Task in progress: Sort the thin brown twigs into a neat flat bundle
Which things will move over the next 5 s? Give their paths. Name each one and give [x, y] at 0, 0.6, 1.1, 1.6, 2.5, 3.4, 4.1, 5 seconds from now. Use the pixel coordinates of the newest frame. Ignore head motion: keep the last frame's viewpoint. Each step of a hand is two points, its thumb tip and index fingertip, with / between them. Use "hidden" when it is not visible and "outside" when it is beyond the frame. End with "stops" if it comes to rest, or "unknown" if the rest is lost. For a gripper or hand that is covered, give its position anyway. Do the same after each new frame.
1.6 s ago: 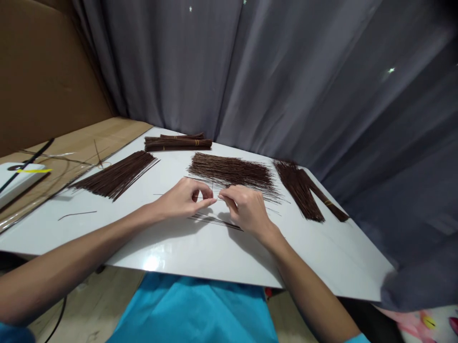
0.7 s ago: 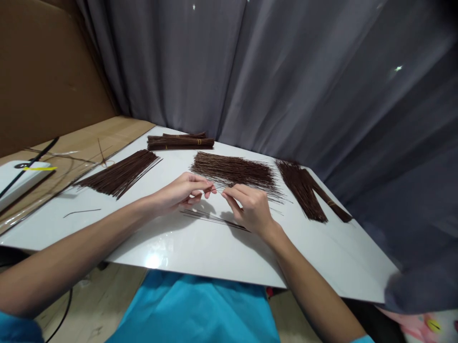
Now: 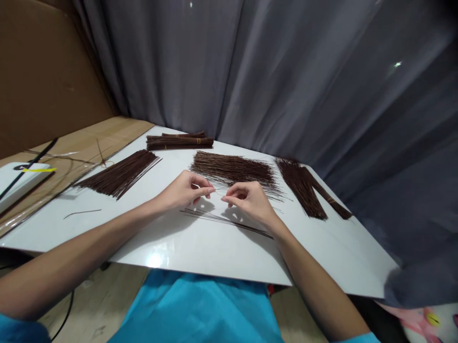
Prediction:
thin brown twig: [213, 192] [215, 192] [219, 191] [226, 192] [225, 191] [217, 191] [219, 194] hidden
left hand: [217, 189]/[213, 196] [196, 196]/[212, 193] [199, 201]/[211, 199] [220, 192]/[213, 203] [217, 188]/[219, 181] [208, 190]/[210, 193] [215, 195]/[212, 196] [159, 163]/[153, 164]
right hand: [221, 197]/[226, 199] [227, 193]/[229, 196] [231, 190]/[231, 190] [226, 195]/[228, 196] [226, 195]/[228, 196] [221, 196]/[221, 189] [220, 197]/[218, 194] [237, 183]/[235, 182]

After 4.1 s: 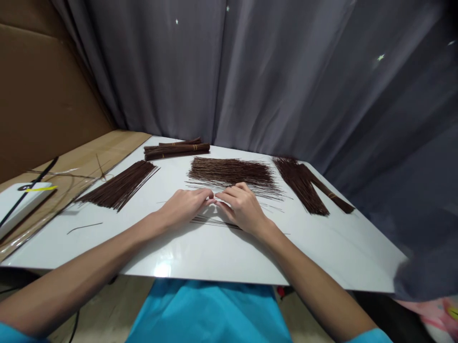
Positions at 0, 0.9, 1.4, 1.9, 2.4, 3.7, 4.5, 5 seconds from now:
thin brown twig: [214, 198] hidden hidden hidden hidden [139, 188] stops
thin brown twig: hidden hidden hidden [237, 222] [238, 211] [233, 219] [238, 231] [238, 232]
left hand: [213, 200]/[210, 200] [157, 173]/[151, 174] [154, 171]/[150, 170] [155, 172]/[152, 172] [158, 167]/[153, 166] [211, 189]/[211, 190] [215, 193]/[212, 198] [215, 192]/[211, 198]
right hand: [217, 202]/[215, 198] [234, 186]/[233, 185] [223, 207]/[222, 208] [225, 217]/[225, 223] [223, 207]/[219, 206] [214, 197]/[214, 198] stops

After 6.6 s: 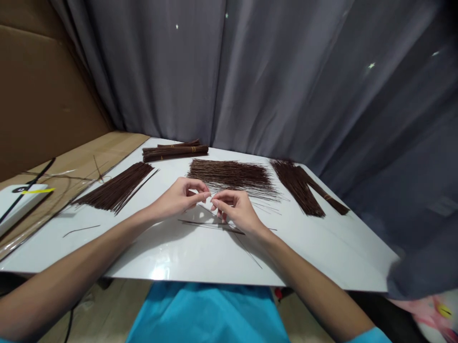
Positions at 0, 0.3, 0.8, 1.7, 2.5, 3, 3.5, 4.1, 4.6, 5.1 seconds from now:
thin brown twig: [236, 234] [236, 234] [235, 233] [237, 233] [236, 232] [235, 232] [232, 228] [229, 224] [233, 224] [229, 223]
thin brown twig: [183, 203] [183, 202] [183, 202] [184, 201] [184, 202] [183, 202] [213, 215] [210, 201] [216, 209] [214, 197]
left hand: [213, 194]/[209, 198] [212, 193]/[211, 199] [212, 193]/[210, 202] [212, 192]/[209, 199] [212, 193]/[208, 202] [210, 194]/[205, 204] [214, 224]/[203, 233] [211, 198]/[211, 204] [213, 213]/[217, 219] [212, 195]/[212, 202]
right hand: [212, 200]/[211, 203] [212, 200]/[211, 203] [212, 200]/[211, 203] [213, 200]/[212, 204] [212, 201]/[211, 204] [211, 200]/[211, 205] [214, 209]/[213, 214] [214, 201]/[212, 205] [221, 203]/[221, 208] [220, 202]/[218, 205]

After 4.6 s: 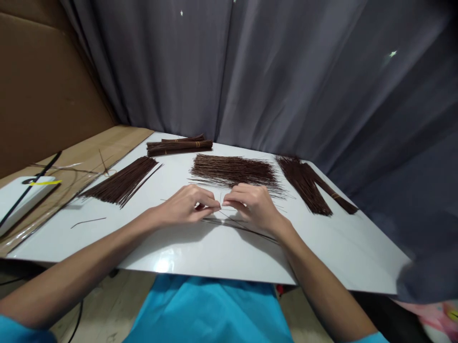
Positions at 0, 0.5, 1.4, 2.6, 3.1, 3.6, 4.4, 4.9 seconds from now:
thin brown twig: [220, 205] [219, 192] [221, 195] [219, 190] [224, 190] [228, 195] [225, 192] [222, 193]
left hand: [217, 209]/[222, 215] [217, 191]/[217, 198] [218, 194]/[217, 200] [217, 189]/[220, 182] [214, 197]/[228, 189] [212, 201]/[229, 196] [217, 196]/[225, 191] [217, 194]/[220, 194]
right hand: [225, 199]/[226, 204] [225, 198]/[222, 201] [224, 197]/[220, 202] [227, 196]/[223, 199] [225, 195]/[236, 197] [232, 198]/[245, 189] [233, 194]/[237, 192] [233, 195]/[234, 197]

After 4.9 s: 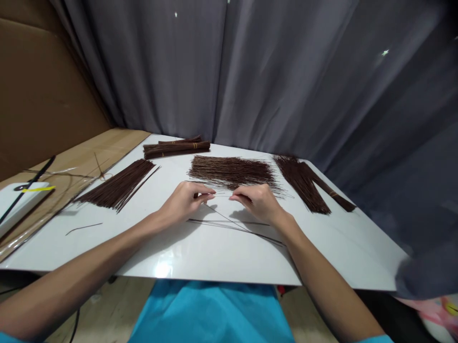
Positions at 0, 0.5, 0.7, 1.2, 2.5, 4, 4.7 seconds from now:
thin brown twig: [241, 227] [241, 227] [241, 227] [241, 227] [241, 227] hidden [227, 209]
thin brown twig: [220, 195] [220, 194] [220, 194] [220, 193] [161, 187] [138, 188] [145, 186]
left hand: [215, 196]/[219, 196] [210, 193]/[215, 197] [212, 193]/[216, 197] [214, 193]/[217, 196] [182, 168]/[177, 170] [148, 172]/[146, 170] [155, 174]/[149, 173]
right hand: [231, 196]/[232, 199] [232, 196]/[235, 199] [233, 195]/[236, 198] [234, 193]/[237, 196] [239, 182]/[235, 178] [231, 198]/[227, 199] [225, 204]/[222, 210]

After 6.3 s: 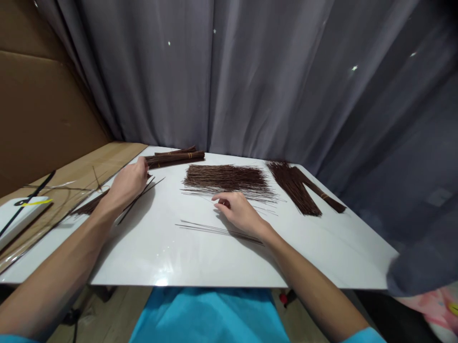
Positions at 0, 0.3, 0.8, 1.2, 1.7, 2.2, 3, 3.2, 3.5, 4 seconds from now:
thin brown twig: [233, 212] [236, 220] [230, 235] [230, 236] [229, 236] [228, 239] [228, 238] [228, 239] [228, 238] [233, 225]
thin brown twig: hidden [151, 193] [178, 214] [177, 213] [176, 213] [175, 214] [175, 218] [175, 217] [175, 215] [171, 215]
right hand: [217, 203]/[212, 201] [216, 195]/[214, 192] [209, 202]/[206, 200] [207, 204]/[206, 204] [205, 206]/[206, 205] [204, 208]/[205, 206] [203, 211]/[203, 209] [203, 210]/[203, 210] [204, 209]/[203, 208] [205, 208]/[206, 212]

